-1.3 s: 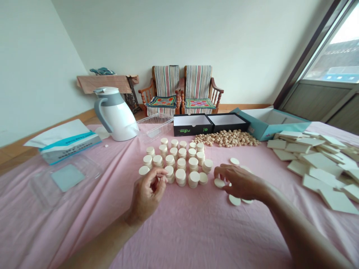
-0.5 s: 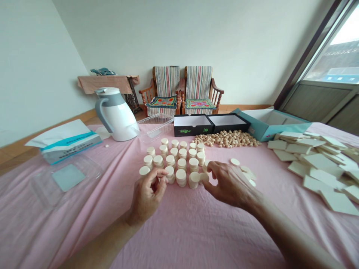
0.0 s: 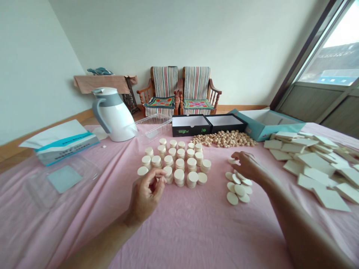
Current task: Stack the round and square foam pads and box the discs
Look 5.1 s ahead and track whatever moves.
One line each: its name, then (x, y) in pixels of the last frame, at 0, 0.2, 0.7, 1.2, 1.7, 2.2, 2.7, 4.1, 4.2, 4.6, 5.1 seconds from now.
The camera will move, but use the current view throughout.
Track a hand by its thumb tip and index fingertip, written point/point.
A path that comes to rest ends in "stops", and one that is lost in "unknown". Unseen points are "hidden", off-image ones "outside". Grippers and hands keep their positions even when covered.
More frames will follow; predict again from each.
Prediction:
round cream foam disc: (232, 161) (231, 160) (226, 156) (205, 176) (203, 174) stops
round cream foam disc: hidden hidden hidden hidden hidden hidden hidden hidden hidden (222, 182) (206, 205)
right hand: (235, 162)/(232, 159) (235, 163)/(230, 158) (228, 162)/(227, 158) (208, 180)/(212, 179) (215, 190)/(213, 199) (217, 187)/(208, 189) (241, 169)/(241, 172) (229, 179)/(224, 172) (229, 183)/(223, 174) (224, 184)/(220, 182) (211, 203)/(205, 205)

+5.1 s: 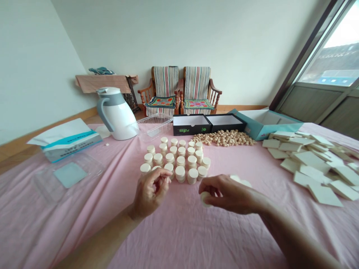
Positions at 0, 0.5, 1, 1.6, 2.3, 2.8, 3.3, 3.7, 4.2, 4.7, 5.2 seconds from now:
round cream foam disc: (205, 199) (193, 205) (193, 205) (192, 206) (189, 200) (147, 186) (147, 191) (145, 191) (144, 190) hidden hidden
round cream foam disc: hidden (196, 197) (196, 197) (196, 197) (196, 197) (196, 197) (196, 197) (196, 197) (197, 199) (148, 188) (146, 188)
left hand: (167, 180)/(170, 177) (191, 212)/(196, 203) (193, 213)/(201, 202) (191, 213)/(201, 202) (189, 207)/(196, 198) (145, 192)/(152, 185) (140, 195)/(151, 189) (145, 194)/(150, 189) (193, 208)/(206, 205) (147, 195)/(154, 182) (147, 194)/(147, 187)
right hand: (210, 197)/(205, 199) (223, 171)/(219, 172) (207, 177)/(201, 164) (208, 177)/(203, 168) (217, 177)/(214, 178) (223, 166)/(220, 166) (223, 167)/(220, 166) (224, 166)/(221, 166) (223, 166)/(221, 166) (223, 165)/(221, 164) (220, 168)/(218, 168)

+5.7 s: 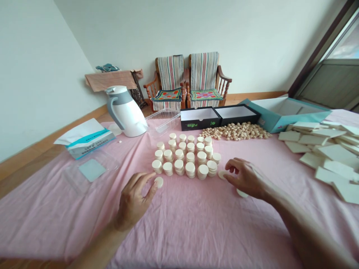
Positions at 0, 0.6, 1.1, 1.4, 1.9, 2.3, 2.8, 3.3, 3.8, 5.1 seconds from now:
round cream foam disc: (223, 175) (215, 175) (156, 184) (158, 180) (158, 180) (158, 180) (158, 180) (158, 180) hidden hidden
round cream foam disc: hidden hidden hidden hidden hidden hidden (209, 186) (197, 195) (157, 180) hidden
left hand: (155, 183)/(156, 177) (145, 179)/(148, 176) (144, 180)/(146, 177) (145, 179)/(147, 176) (181, 200)/(188, 196) (219, 214)/(224, 198) (205, 196)/(213, 190) (193, 198)/(201, 193) (161, 183)/(158, 179) (173, 190)/(173, 185)
right hand: (226, 172)/(228, 173) (217, 179)/(217, 176) (162, 187)/(157, 185) (182, 174)/(179, 172) (252, 186)/(247, 168) (246, 195)/(235, 180) (230, 169)/(223, 168) (239, 166)/(234, 165) stops

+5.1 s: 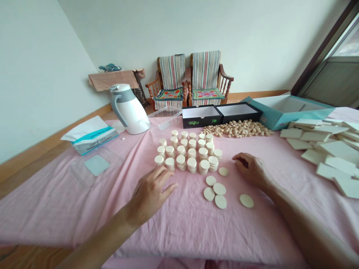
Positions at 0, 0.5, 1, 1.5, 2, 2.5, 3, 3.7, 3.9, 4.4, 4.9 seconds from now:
round cream foam disc: (209, 194) (209, 195) (164, 175) (161, 175) (159, 174) (159, 174) hidden hidden hidden hidden hidden
round cream foam disc: (211, 180) (211, 180) (211, 180) (211, 180) (211, 182) (210, 187) (158, 171) (159, 173) (159, 173) (159, 173) hidden
round cream foam disc: (219, 189) (219, 189) (219, 189) (219, 189) (219, 189) (219, 189) (219, 189) (219, 189) (222, 192) (188, 177) (159, 173)
left hand: (175, 184)/(175, 179) (210, 203)/(214, 193) (164, 181)/(166, 174) (179, 184)/(184, 181) (205, 188)/(216, 187) (209, 194)/(210, 191) (157, 177)/(160, 169) (208, 194)/(216, 189) (222, 199)/(227, 192) (187, 183)/(194, 174) (158, 176)/(162, 165)

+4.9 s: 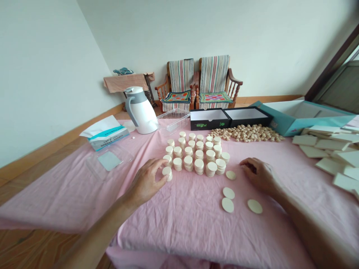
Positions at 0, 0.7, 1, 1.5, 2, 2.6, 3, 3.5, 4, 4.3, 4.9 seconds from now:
round cream foam disc: (228, 193) (223, 194) (221, 195) (186, 175) (168, 156) stops
round cream foam disc: (231, 175) (231, 175) (231, 175) (231, 175) (231, 175) (231, 174) (213, 164) (194, 153) (177, 143) (174, 143) hidden
left hand: (166, 174)/(170, 163) (227, 199)/(239, 199) (217, 197)/(222, 198) (185, 180)/(192, 173) (169, 159)/(169, 154) (230, 188)/(237, 189) (230, 184)/(232, 186) (227, 191)/(230, 189) (179, 145)/(181, 142) (176, 144)/(176, 143) (197, 136)/(199, 133)

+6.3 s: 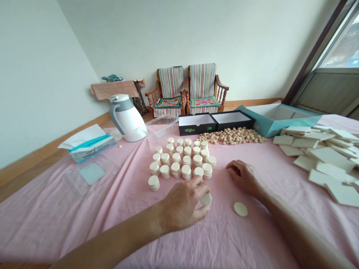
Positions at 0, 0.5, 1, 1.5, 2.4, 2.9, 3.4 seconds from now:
round cream foam disc: (206, 199) (172, 151) hidden hidden hidden hidden hidden
round cream foam disc: (241, 209) (241, 209) (241, 209) (239, 214) (185, 154) hidden hidden
left hand: (206, 205)/(208, 198) (172, 156)/(177, 151) (213, 187)/(219, 189) (234, 220)/(240, 218) (190, 159)/(186, 155) (184, 151)/(186, 146) (219, 221)/(220, 220)

